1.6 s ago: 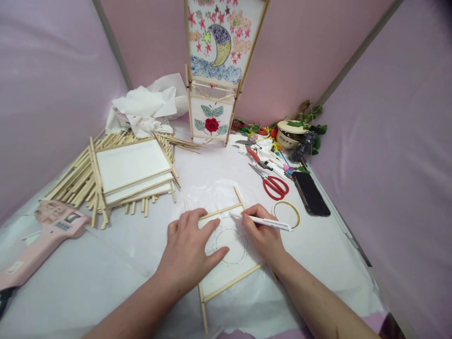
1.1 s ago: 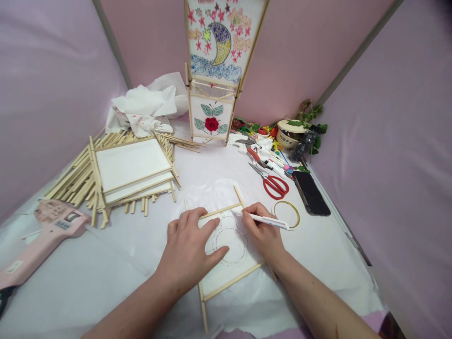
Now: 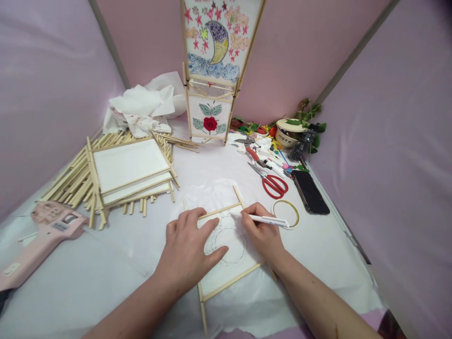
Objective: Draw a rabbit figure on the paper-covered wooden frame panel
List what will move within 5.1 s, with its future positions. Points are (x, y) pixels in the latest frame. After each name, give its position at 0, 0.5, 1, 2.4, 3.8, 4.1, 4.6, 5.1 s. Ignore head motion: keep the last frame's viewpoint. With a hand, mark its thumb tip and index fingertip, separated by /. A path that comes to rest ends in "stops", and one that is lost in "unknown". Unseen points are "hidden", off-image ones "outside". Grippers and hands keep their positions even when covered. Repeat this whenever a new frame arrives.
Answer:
left hand: (220, 244)/(218, 225) (220, 244)/(218, 224) (220, 244)/(218, 224) (220, 244)/(218, 225) (221, 244)/(218, 224) (220, 244)/(218, 224) (220, 242)/(218, 222) (231, 257)/(232, 234)

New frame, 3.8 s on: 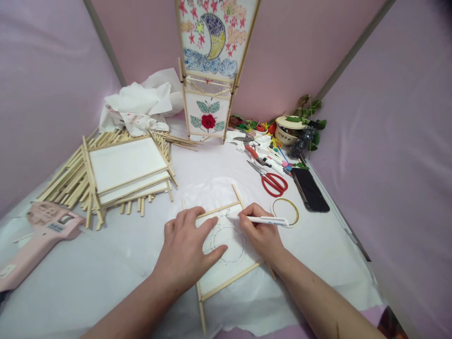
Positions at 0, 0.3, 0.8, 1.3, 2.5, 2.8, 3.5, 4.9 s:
white marker pen: (257, 219) (257, 220) (265, 220) (266, 219) (274, 243) stops
left hand: (220, 243)/(217, 223) (219, 243)/(217, 223) (218, 241)/(217, 221) (230, 256)/(231, 233) (230, 266)/(235, 236) stops
right hand: (242, 216)/(243, 222) (242, 215)/(243, 221) (247, 216)/(247, 216) (249, 215)/(248, 215) (256, 232)/(258, 236) stops

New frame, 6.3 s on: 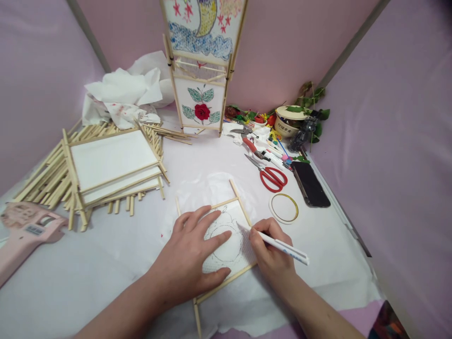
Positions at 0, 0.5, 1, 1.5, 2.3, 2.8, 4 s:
white marker pen: (272, 242) (272, 245) (272, 241) (274, 242) (257, 215) (262, 216) (252, 223)
left hand: (225, 266)/(231, 235) (225, 265)/(231, 236) (225, 266)/(231, 235) (224, 266)/(231, 235) (223, 264)/(225, 231) (223, 259)/(224, 221) (218, 251)/(222, 229)
right hand: (254, 230)/(255, 237) (253, 233)/(255, 239) (254, 230)/(255, 236) (255, 231)/(257, 238) (234, 213)/(237, 217) (239, 212)/(241, 216) (230, 221)/(233, 225)

